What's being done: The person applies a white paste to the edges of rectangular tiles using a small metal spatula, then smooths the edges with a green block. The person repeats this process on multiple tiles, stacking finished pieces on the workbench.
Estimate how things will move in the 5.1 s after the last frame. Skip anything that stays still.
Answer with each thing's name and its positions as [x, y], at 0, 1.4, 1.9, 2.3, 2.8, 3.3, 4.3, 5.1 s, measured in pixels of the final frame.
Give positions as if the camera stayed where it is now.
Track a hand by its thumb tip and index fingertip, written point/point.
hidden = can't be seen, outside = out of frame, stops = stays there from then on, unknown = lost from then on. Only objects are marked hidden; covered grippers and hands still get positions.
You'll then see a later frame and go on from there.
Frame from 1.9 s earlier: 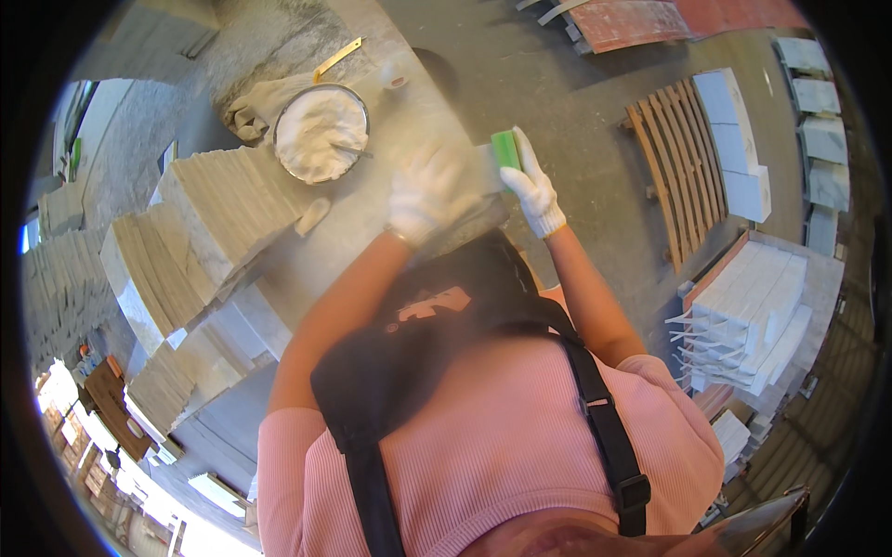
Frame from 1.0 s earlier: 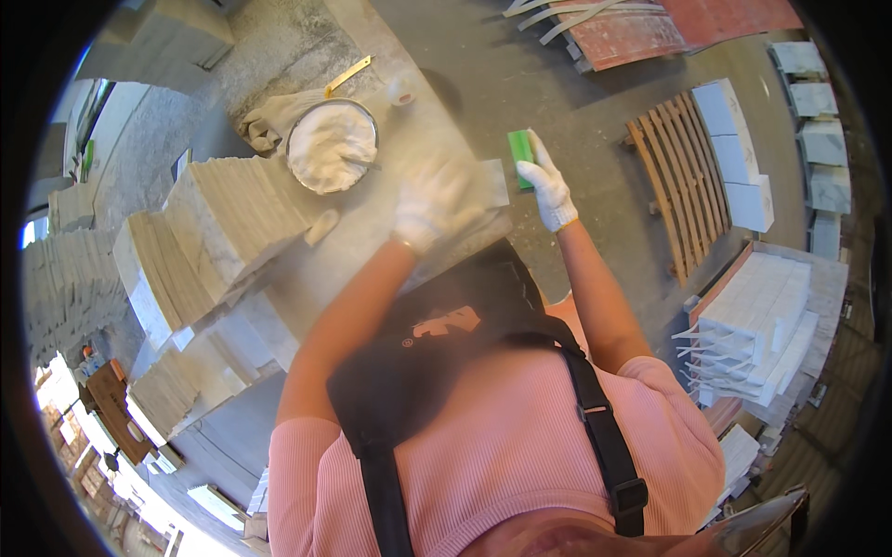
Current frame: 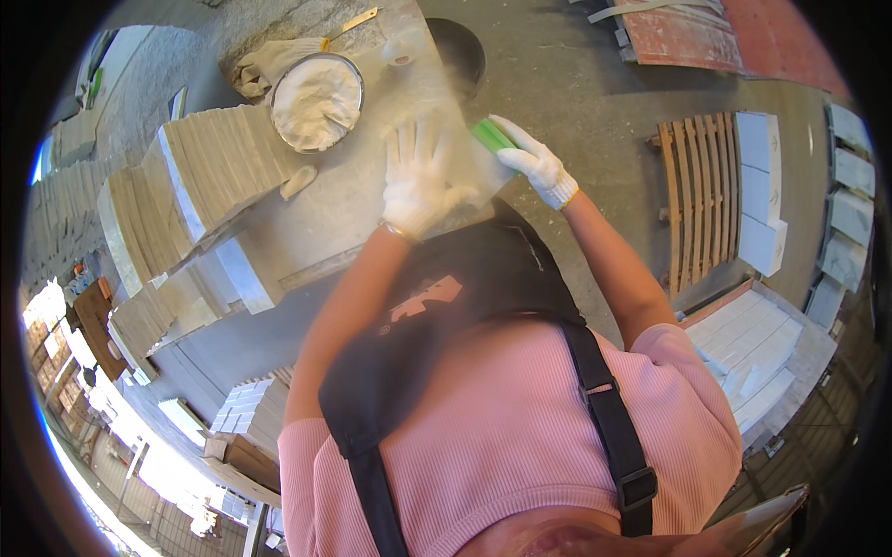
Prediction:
green sanding block: [493, 138] [504, 160] [498, 148] [519, 148] [508, 123] [401, 130] [405, 138] [405, 138]
rectangular white marble tile: [463, 170] [459, 172] [455, 173] [451, 171] [406, 164] [377, 219] [436, 211] [270, 275]
left hand: [472, 196]/[451, 124] [468, 194]/[449, 120] [464, 191]/[446, 124] [458, 198]/[421, 144] [441, 201]/[417, 151] [413, 231]/[372, 192] [455, 238]/[401, 183] [304, 265]/[260, 278]
right hand: [507, 160]/[497, 121] [515, 176]/[504, 130] [510, 170]/[500, 128] [539, 147]/[518, 124] [516, 128]/[506, 96] [407, 156]/[404, 106] [458, 124]/[443, 97] [491, 168]/[465, 142]

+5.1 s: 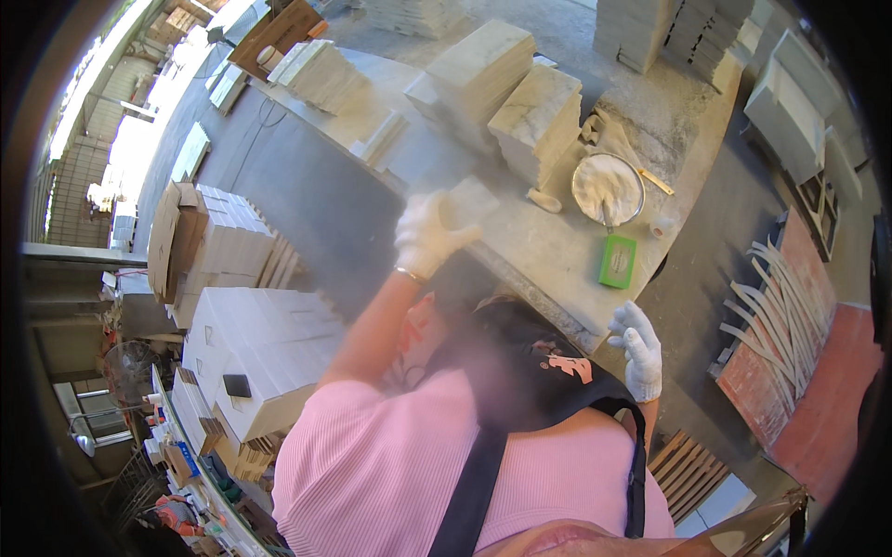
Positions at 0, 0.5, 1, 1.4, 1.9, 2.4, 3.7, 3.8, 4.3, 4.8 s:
rectangular white marble tile: [464, 206] [436, 158] [414, 154] stops
rectangular white marble tile: [535, 100] [535, 100] [535, 100] [535, 100] [535, 100] [532, 132] [367, 158] [369, 147] [389, 118] [391, 122]
left hand: [478, 233]/[444, 196] [471, 186]/[429, 167] [460, 200]/[435, 157] [469, 183]/[452, 148] [507, 160]/[506, 134] [500, 167]/[503, 146] [354, 160]/[365, 159] [355, 149]/[363, 149] [396, 146]/[378, 120] [405, 147]/[404, 123]
right hand: [630, 331]/[628, 305] [632, 326]/[631, 302] [633, 312]/[635, 288] [611, 192]/[617, 168] [586, 97]/[590, 84] [589, 122]/[592, 110] [589, 221]/[605, 186] [587, 217]/[602, 182] [581, 222]/[592, 192] [586, 229]/[597, 203]

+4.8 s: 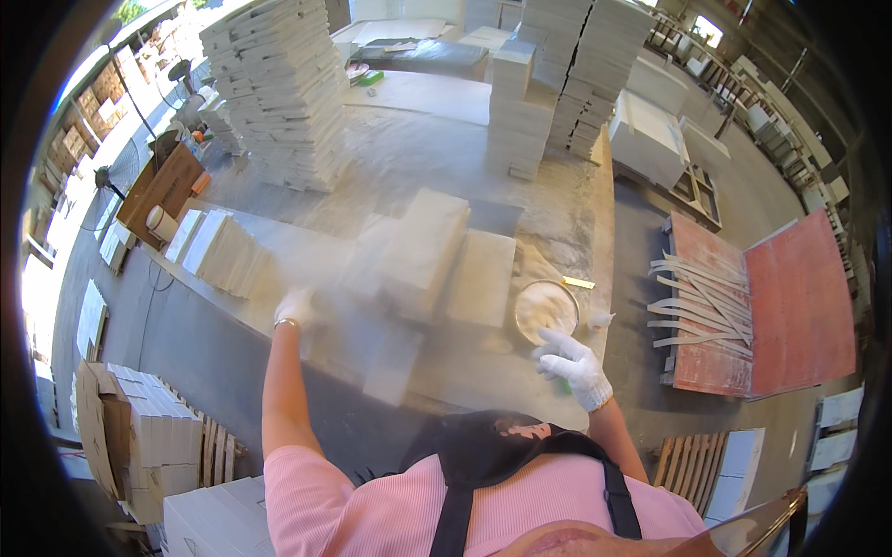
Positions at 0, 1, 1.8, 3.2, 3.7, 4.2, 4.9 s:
rectangular white marble tile: [309, 299] [310, 321] stops
rectangular white marble tile: [481, 277] [481, 277] [487, 298] [530, 353] [542, 345] [491, 354] [396, 353]
left hand: [329, 322]/[317, 294] [318, 350]/[295, 306] [464, 343]/[454, 313] [494, 332]/[519, 343] [510, 355]/[526, 356] [456, 388]/[459, 356] [379, 369]/[373, 352]
right hand: [545, 359]/[542, 330] [548, 310]/[546, 284] [520, 273]/[519, 251] [553, 360]/[540, 346] [566, 351]/[552, 336] [513, 365]/[506, 354] [485, 385]/[477, 368]

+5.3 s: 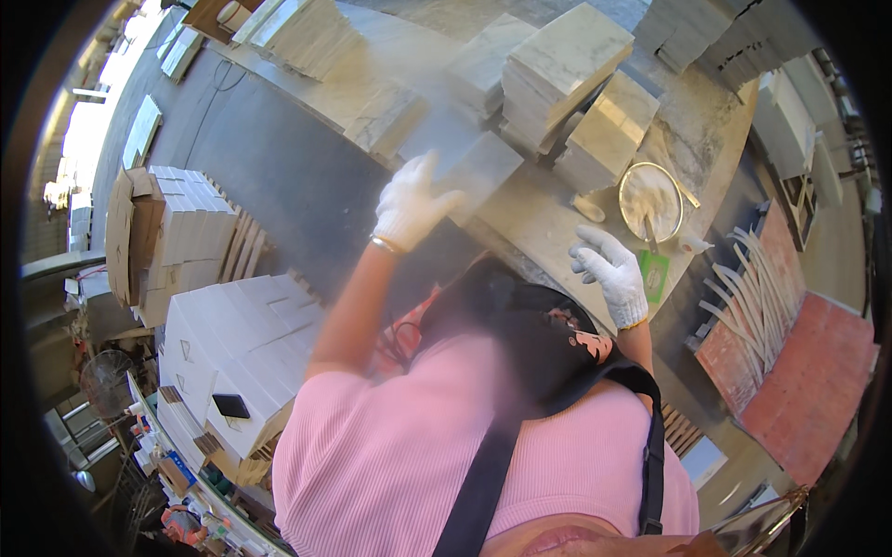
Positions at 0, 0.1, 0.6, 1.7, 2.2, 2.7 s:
left hand: [460, 195]/[435, 151] [475, 208]/[452, 153] [478, 206]/[453, 154] [446, 84]/[464, 121] [361, 105]/[381, 127] [350, 59]/[369, 86]
right hand: [582, 250]/[579, 230] [580, 252]/[578, 232] [577, 261]/[573, 237] [482, 183]/[487, 148] [358, 102]/[364, 134] [383, 107]/[387, 113]

